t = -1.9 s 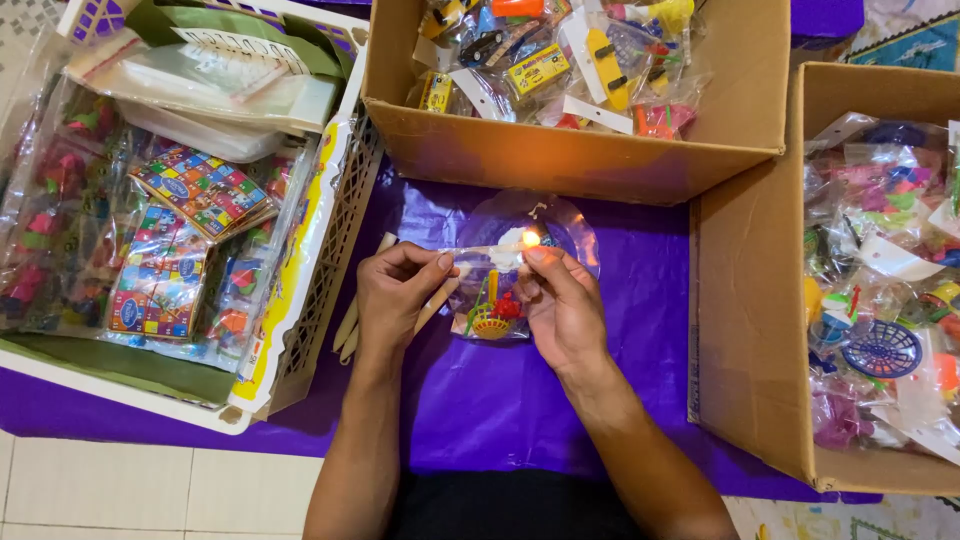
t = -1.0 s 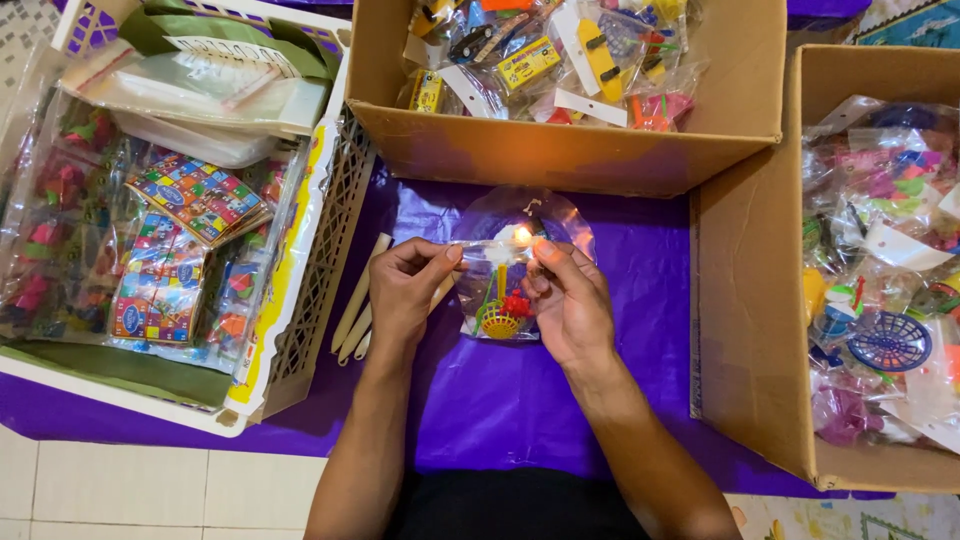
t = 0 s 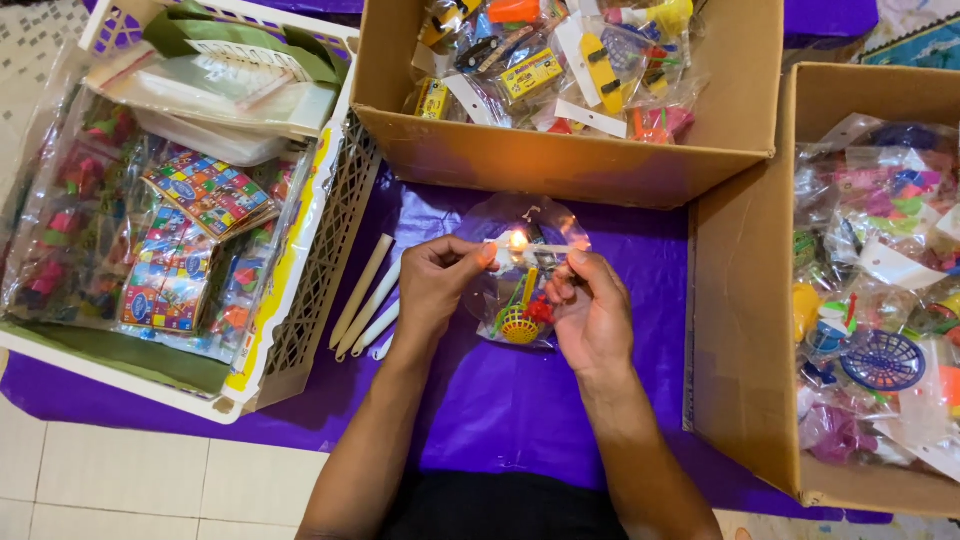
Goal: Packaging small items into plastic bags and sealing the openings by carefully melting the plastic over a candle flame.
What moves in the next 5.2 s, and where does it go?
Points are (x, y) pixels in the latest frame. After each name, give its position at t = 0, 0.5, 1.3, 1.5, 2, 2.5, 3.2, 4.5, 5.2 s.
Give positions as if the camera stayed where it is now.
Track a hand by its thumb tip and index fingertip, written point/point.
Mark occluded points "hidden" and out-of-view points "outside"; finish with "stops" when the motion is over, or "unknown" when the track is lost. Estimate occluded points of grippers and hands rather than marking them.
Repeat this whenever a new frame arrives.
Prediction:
clear bag with yellow toy racket: (521, 299) (535, 298) (545, 327) (546, 331) (554, 345) (545, 341) (495, 376) (498, 360) (527, 389)
left hand: (497, 246)/(489, 245) (517, 247)/(507, 246) (539, 310)/(531, 303) (551, 349)/(542, 290) (567, 372)/(564, 322) (551, 367)/(547, 361) (492, 411)/(486, 403) (465, 388)/(453, 377) (523, 394)/(525, 384)
right hand: (573, 257)/(573, 266) (592, 262)/(597, 279) (579, 316)/(573, 308) (570, 321)/(565, 323) (566, 344)/(561, 347) (549, 365)/(558, 359) (497, 391)/(504, 390) (496, 380)/(511, 386) (554, 394)/(555, 316)

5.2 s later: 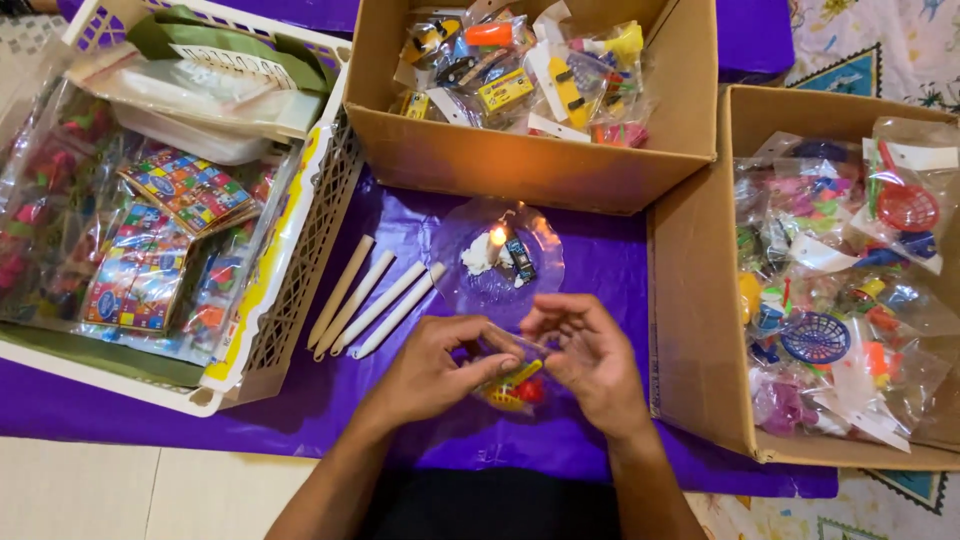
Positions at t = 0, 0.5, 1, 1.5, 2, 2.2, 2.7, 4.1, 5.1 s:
clear bag with yellow toy racket: (513, 375) (586, 286) (605, 87) (603, 99) stops
small clear bag of beads: hidden hidden hidden hidden hidden hidden hidden (795, 301) (766, 311)
clear bag with yellow toy camera: (749, 295) (749, 295) (749, 295) (749, 295) (749, 295) (749, 295) (749, 295) (832, 301) (816, 291)
left hand: (516, 365)/(517, 355) (494, 347)/(504, 332) (450, 274)/(461, 269) (423, 122)/(429, 118) (608, 251)/(629, 248) (721, 353)/(771, 342) (726, 387)/(801, 387) (805, 335)/(802, 244) (752, 353)/(762, 300)
right hand: (547, 358)/(542, 293) (573, 317)/(595, 303) (605, 101)/(608, 149) (583, 215)/(617, 140) (690, 312)/(678, 267) (917, 360)/(906, 311) (848, 339)/(851, 307) (915, 335)/(934, 297) (859, 329)/(853, 327)

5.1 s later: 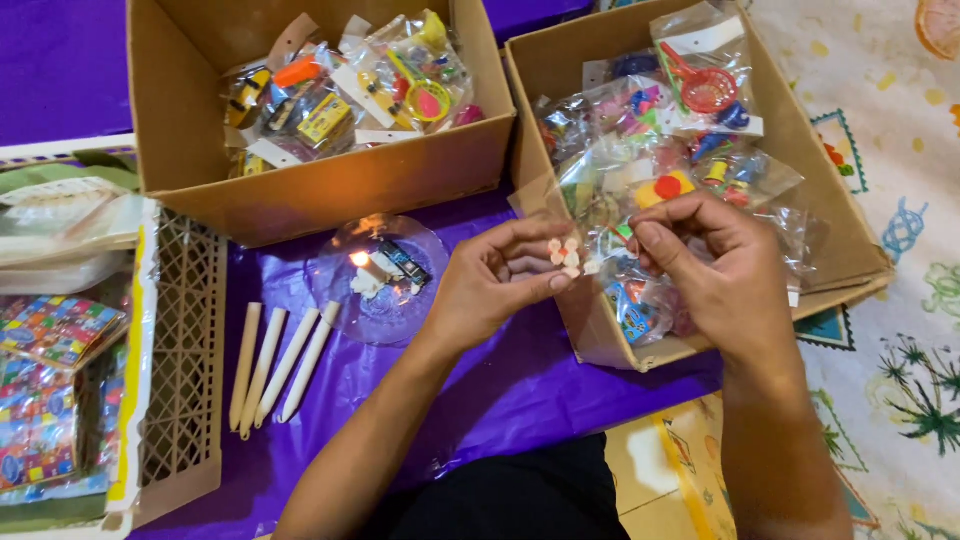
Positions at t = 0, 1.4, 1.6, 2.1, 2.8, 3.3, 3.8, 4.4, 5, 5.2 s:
small clear bag of beads: (567, 240) (415, 346) (410, 347) (410, 361) (414, 332) (403, 351) (411, 360) (419, 362) (442, 389) (463, 405)
left hand: (568, 282)/(567, 230) (437, 358)/(434, 312) (431, 355)/(430, 317) (418, 373)/(412, 362) (423, 364)/(418, 353) (425, 385)/(420, 364) (417, 397)/(417, 373) (425, 388)/(431, 360) (432, 371)/(435, 348) (451, 375)/(451, 351)
right hand: (639, 226)/(638, 226) (424, 337)/(421, 343) (425, 353)/(424, 343) (428, 362)/(422, 349) (436, 356)/(431, 339) (429, 379)/(430, 361) (437, 380)/(439, 369) (447, 378)/(448, 372) (473, 383)/(471, 371) (484, 381)/(484, 380)

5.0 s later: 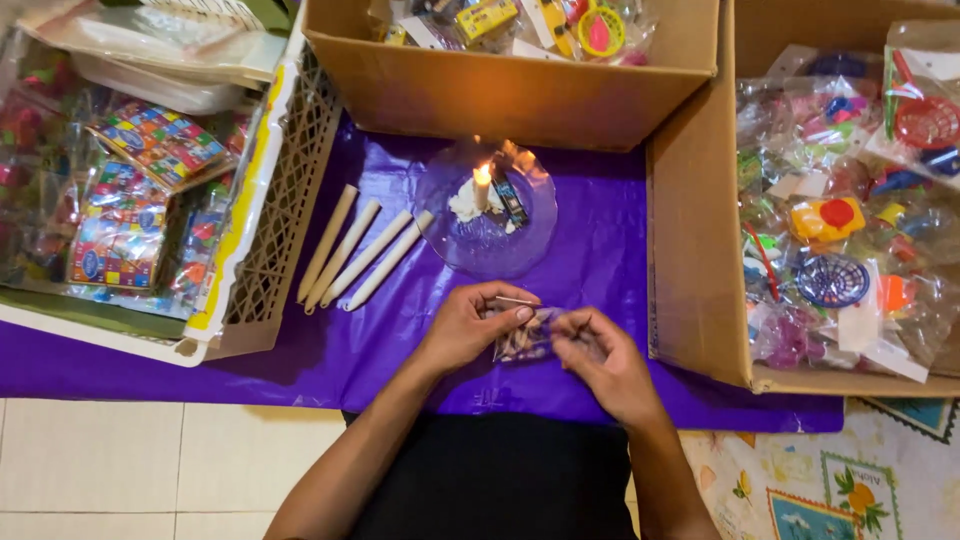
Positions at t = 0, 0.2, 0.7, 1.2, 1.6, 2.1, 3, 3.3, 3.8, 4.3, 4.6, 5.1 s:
small clear bag of beads: (526, 336) (541, 359) (552, 349) (531, 350) (505, 347) (499, 349) (537, 352) (543, 353) (556, 347) stops
left hand: (525, 316)/(532, 294) (540, 326)/(545, 302) (538, 316)/(541, 310) (508, 322)/(513, 320) (478, 318)/(485, 322) (475, 316)/(483, 320) (520, 319)/(526, 319) (525, 317)/(530, 319) (539, 310)/(541, 311) (543, 307)/(545, 310) (538, 308)/(541, 314) (532, 312)/(528, 318)
right hand: (559, 342)/(558, 329) (569, 343)/(566, 342) (572, 330)/(582, 321) (534, 321)/(526, 309) (518, 318)/(510, 310) (520, 317)/(507, 310) (562, 321)/(556, 312) (570, 323)/(562, 315) (573, 317)/(570, 311) (580, 318)/(577, 304) (573, 319)/(569, 309) (576, 322)/(563, 313)

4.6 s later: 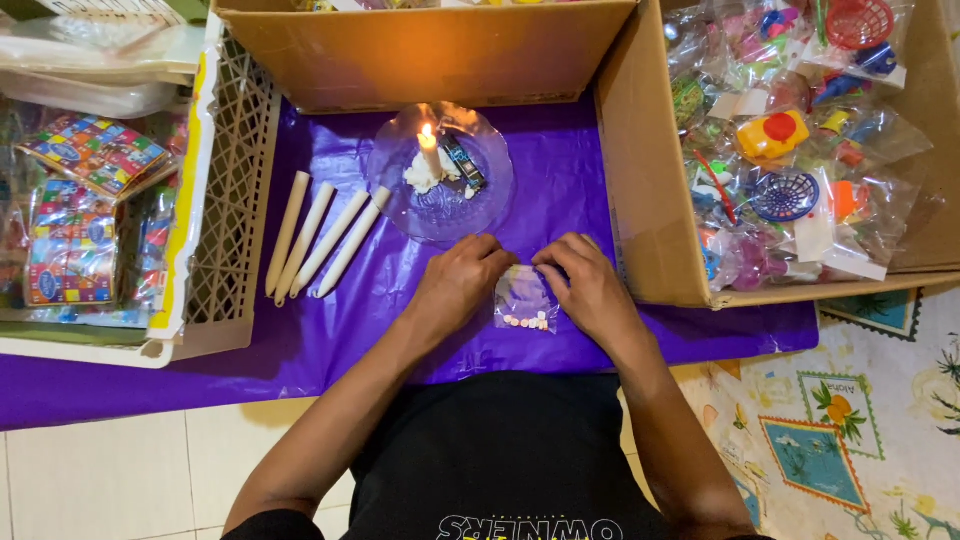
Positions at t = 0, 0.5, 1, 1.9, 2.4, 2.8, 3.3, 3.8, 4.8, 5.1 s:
left hand: (502, 262)/(507, 268) (498, 267)/(495, 275) (494, 275)/(496, 279) (483, 298)/(511, 274) (480, 299)/(506, 272) (469, 296)/(497, 270) (474, 296)/(498, 271) (472, 294)/(496, 267) stops
right hand: (540, 269)/(534, 260) (542, 271)/(528, 264) (540, 274)/(533, 273) (561, 291)/(530, 259) (557, 286)/(526, 271) (572, 282)/(544, 268) (570, 277)/(550, 269) (574, 279)/(552, 263) (572, 284)/(535, 262) (556, 283)/(545, 265)

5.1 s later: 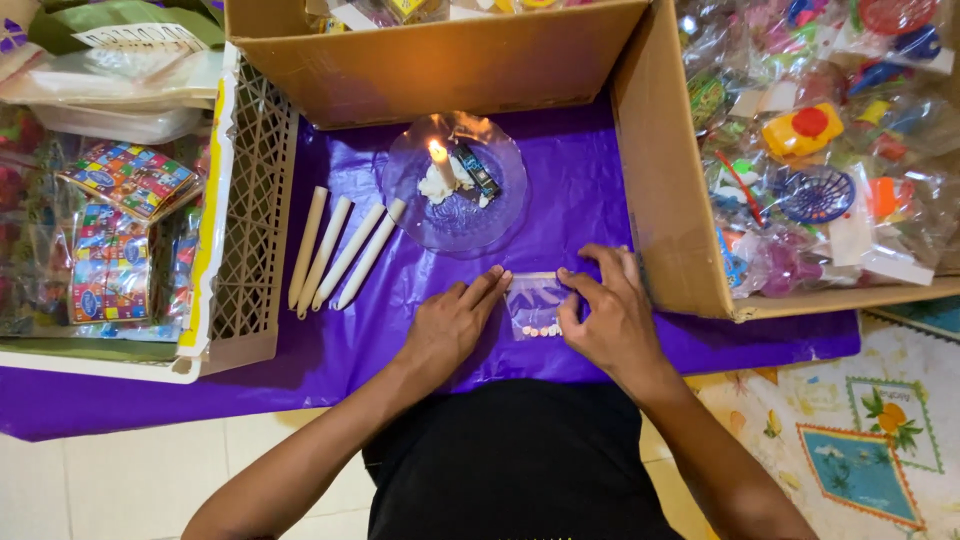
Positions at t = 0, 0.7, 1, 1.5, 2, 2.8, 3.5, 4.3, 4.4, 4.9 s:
left hand: (483, 306)/(505, 284) (533, 282)/(529, 280) (537, 287)/(525, 284) (526, 285)/(518, 284) (514, 281)/(520, 285) (513, 289)/(524, 284) (502, 313)/(519, 293) (504, 318)/(522, 285) (504, 313)/(520, 280) (500, 315)/(516, 277)
right hand: (573, 295)/(560, 277) (551, 281)/(553, 279) (552, 286)/(549, 274) (548, 282)/(542, 272) (556, 278)/(547, 270) (569, 283)/(552, 282) (590, 298)/(560, 280) (575, 298)/(538, 282) (576, 297)/(539, 281) (592, 296)/(563, 277)

